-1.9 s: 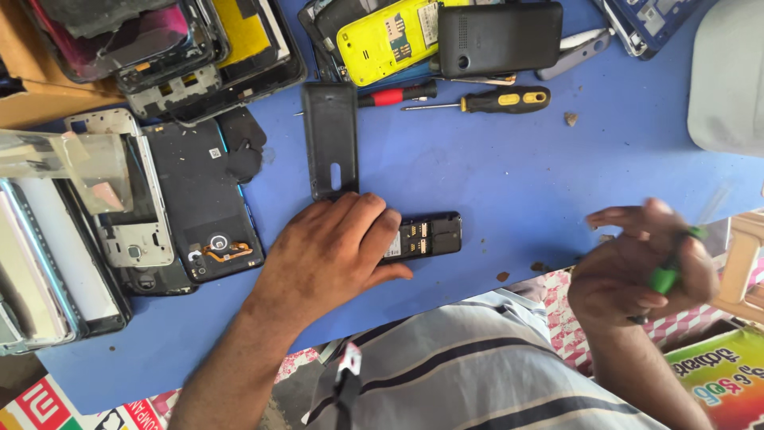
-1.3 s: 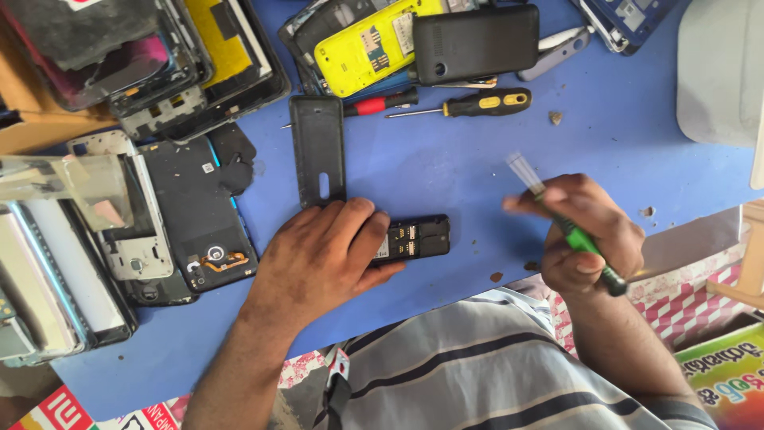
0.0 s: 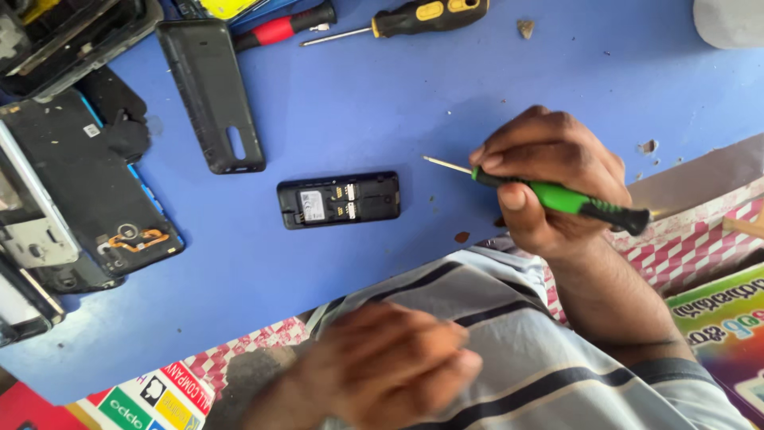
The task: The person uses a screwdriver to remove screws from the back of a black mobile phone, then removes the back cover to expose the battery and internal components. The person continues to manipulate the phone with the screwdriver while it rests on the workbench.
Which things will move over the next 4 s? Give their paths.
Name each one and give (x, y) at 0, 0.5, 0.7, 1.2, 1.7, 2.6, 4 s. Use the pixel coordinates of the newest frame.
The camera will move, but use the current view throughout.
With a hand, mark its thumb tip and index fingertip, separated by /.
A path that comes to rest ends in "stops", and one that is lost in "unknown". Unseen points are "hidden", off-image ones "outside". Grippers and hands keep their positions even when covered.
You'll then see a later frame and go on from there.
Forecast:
green and black screwdriver: (541, 193) (566, 182) (549, 184) (533, 185) (501, 150) (435, 177) (398, 213)
left hand: (438, 344)/(452, 346) (484, 270)/(485, 257) (492, 261)/(489, 256) (359, 188)/(349, 183) (366, 202)/(352, 187) (316, 251)/(282, 226) (309, 235)/(272, 189)
right hand: (502, 176)/(502, 150) (521, 175)/(520, 148) (507, 163)/(508, 147) (489, 174)/(493, 155) (482, 155)/(558, 113) (427, 172)/(469, 162) (393, 195)/(349, 226)

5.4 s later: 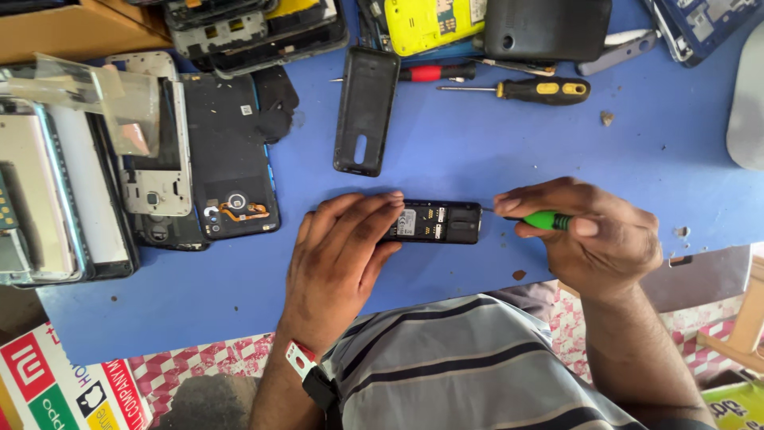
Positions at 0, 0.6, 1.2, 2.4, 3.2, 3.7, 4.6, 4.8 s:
green and black screwdriver: (540, 220) (550, 226) (539, 239) (513, 228) (523, 232) (537, 227) (576, 206) (579, 202)
left hand: (399, 247)/(396, 200) (406, 261)/(378, 212) (438, 415)/(437, 411) outside/(495, 425) (471, 358)/(474, 347) (425, 260)/(413, 220) (425, 257)/(408, 217) (448, 237)/(436, 207)
right hand: (518, 222)/(561, 208) (526, 220)/(571, 224) (531, 213)/(536, 229) (479, 225)/(533, 224) (492, 226)/(564, 237) (504, 229)/(581, 229) (557, 203)/(658, 193) (558, 201)/(668, 195)

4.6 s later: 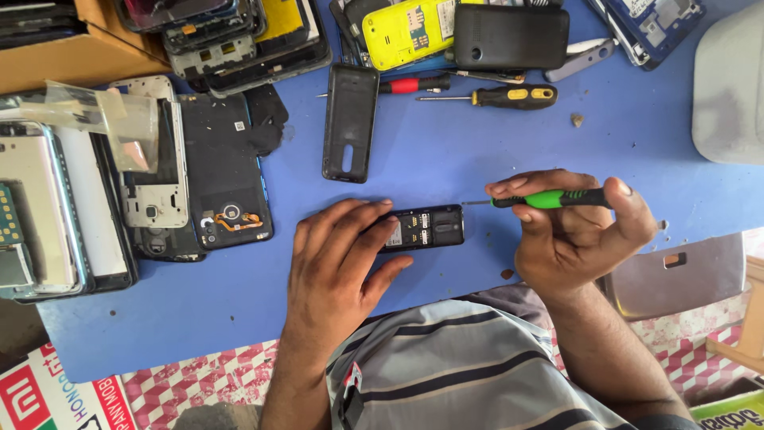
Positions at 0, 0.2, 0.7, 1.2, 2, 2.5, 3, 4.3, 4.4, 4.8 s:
green and black screwdriver: (543, 199) (546, 197) (573, 204) (587, 205) (536, 244) (533, 250) (543, 248) (478, 226) (476, 229) (467, 236)
small black phone with open back: (414, 228) (414, 228) (414, 228) (416, 230) (416, 230) (420, 237) (433, 240) stops
left hand: (409, 258)/(391, 219) (430, 237)/(415, 208) (468, 207)/(462, 195) (446, 240)/(428, 200) (425, 257)/(411, 218) (425, 264)/(418, 220) (392, 259)/(406, 213) (403, 242)/(399, 205) (403, 242)/(400, 206) (404, 244)/(402, 211)
right hand: (528, 199)/(612, 182) (529, 197)/(621, 183) (550, 206)/(656, 193) (565, 208)/(675, 196) (526, 245)/(612, 240) (523, 246)/(608, 242) (529, 242)/(616, 238) (465, 230)/(504, 210) (460, 234)/(497, 215) (439, 244)/(481, 237)

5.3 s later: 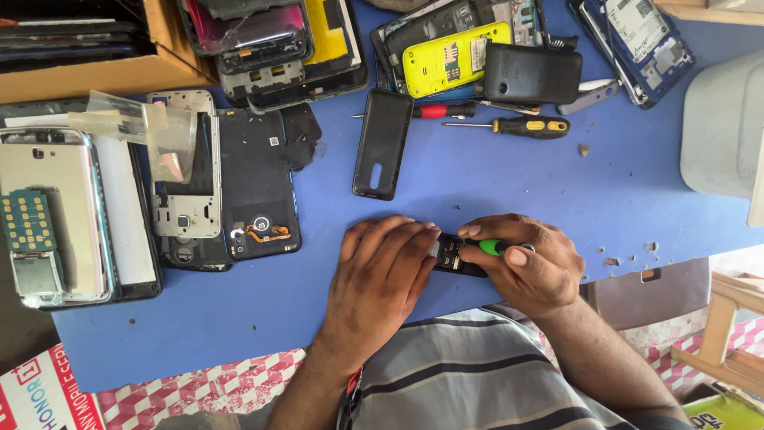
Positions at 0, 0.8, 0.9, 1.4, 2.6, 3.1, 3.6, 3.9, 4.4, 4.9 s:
green and black screwdriver: (491, 247) (487, 250) (486, 247) (482, 255) (485, 251) (479, 256) (477, 234) (476, 235) (499, 220) (528, 205)
left hand: (433, 260)/(433, 227) (442, 281)/(434, 237) (444, 281)/(435, 236) (446, 281)/(436, 237) (441, 282)/(438, 236) (449, 285)/(437, 239) (447, 281)/(438, 233) (447, 280)/(438, 232) (446, 280)/(438, 233) (459, 262)/(450, 226)
right hand: (462, 252)/(512, 242) (474, 262)/(506, 263) (466, 276)/(503, 260) (470, 299)/(490, 267) (472, 277)/(487, 268) (476, 280)/(481, 273) (483, 239)/(491, 230) (472, 245)/(484, 230) (484, 231)/(518, 205) (519, 211)/(580, 163)

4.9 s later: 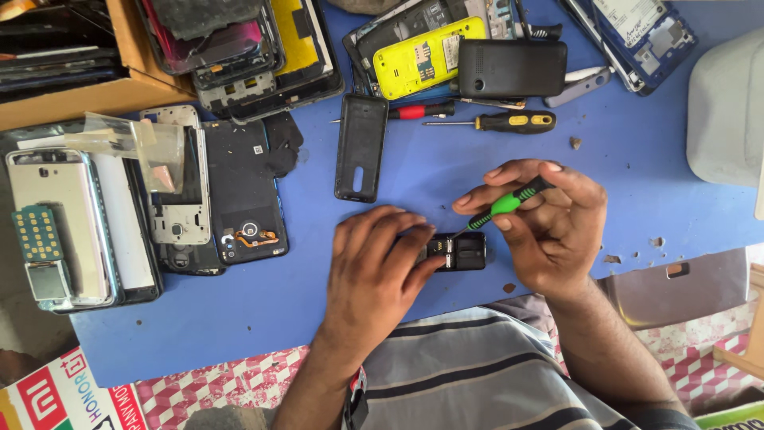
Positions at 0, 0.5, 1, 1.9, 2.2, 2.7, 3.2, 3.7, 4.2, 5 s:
green and black screwdriver: (501, 207) (574, 197) (585, 203) (498, 266) (491, 281) (498, 284) (466, 297) (447, 298) (437, 308) (446, 296)
left hand: (441, 264)/(429, 228) (457, 232)/(456, 219) (443, 279)/(423, 236) (420, 278)/(412, 237) (421, 279)/(414, 237) (422, 289)/(401, 221) (410, 280)/(409, 230) (410, 277)/(409, 234) (407, 276)/(408, 243) (412, 281)/(410, 244)
right hand: (497, 212)/(546, 164) (563, 203)/(653, 167) (580, 209)/(669, 178) (497, 269)/(555, 248) (495, 274)/(541, 270) (494, 277)/(537, 281) (441, 298)/(461, 317) (424, 302)/(439, 305) (423, 334)/(437, 332) (451, 339)/(450, 315)

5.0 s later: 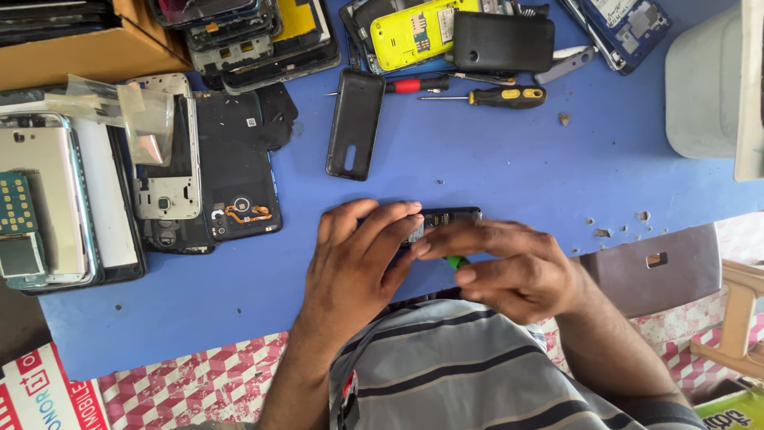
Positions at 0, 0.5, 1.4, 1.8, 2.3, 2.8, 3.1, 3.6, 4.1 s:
green and black screwdriver: (456, 262) (455, 257) (455, 269) (462, 257) (472, 253) (469, 244) (459, 251) (496, 231) (484, 244)
small black phone with open back: (434, 227) (436, 227) (434, 222) (435, 220) (438, 225) (431, 224) (431, 218) (433, 212) (435, 212)
left hand: (417, 256)/(415, 218) (427, 259)/(414, 217) (430, 246)/(430, 215) (430, 245)/(430, 221) (430, 246)/(433, 229) (426, 243)/(428, 234) (425, 238)/(428, 222) (428, 243)/(428, 217) (432, 238)/(430, 214)
right hand: (460, 305)/(462, 277) (450, 300)/(464, 270) (433, 293)/(452, 294) (445, 274)/(469, 266) (453, 256)/(483, 260) (463, 244)/(489, 233) (450, 261)/(474, 253) (496, 227)/(511, 198) (500, 246)/(476, 233)

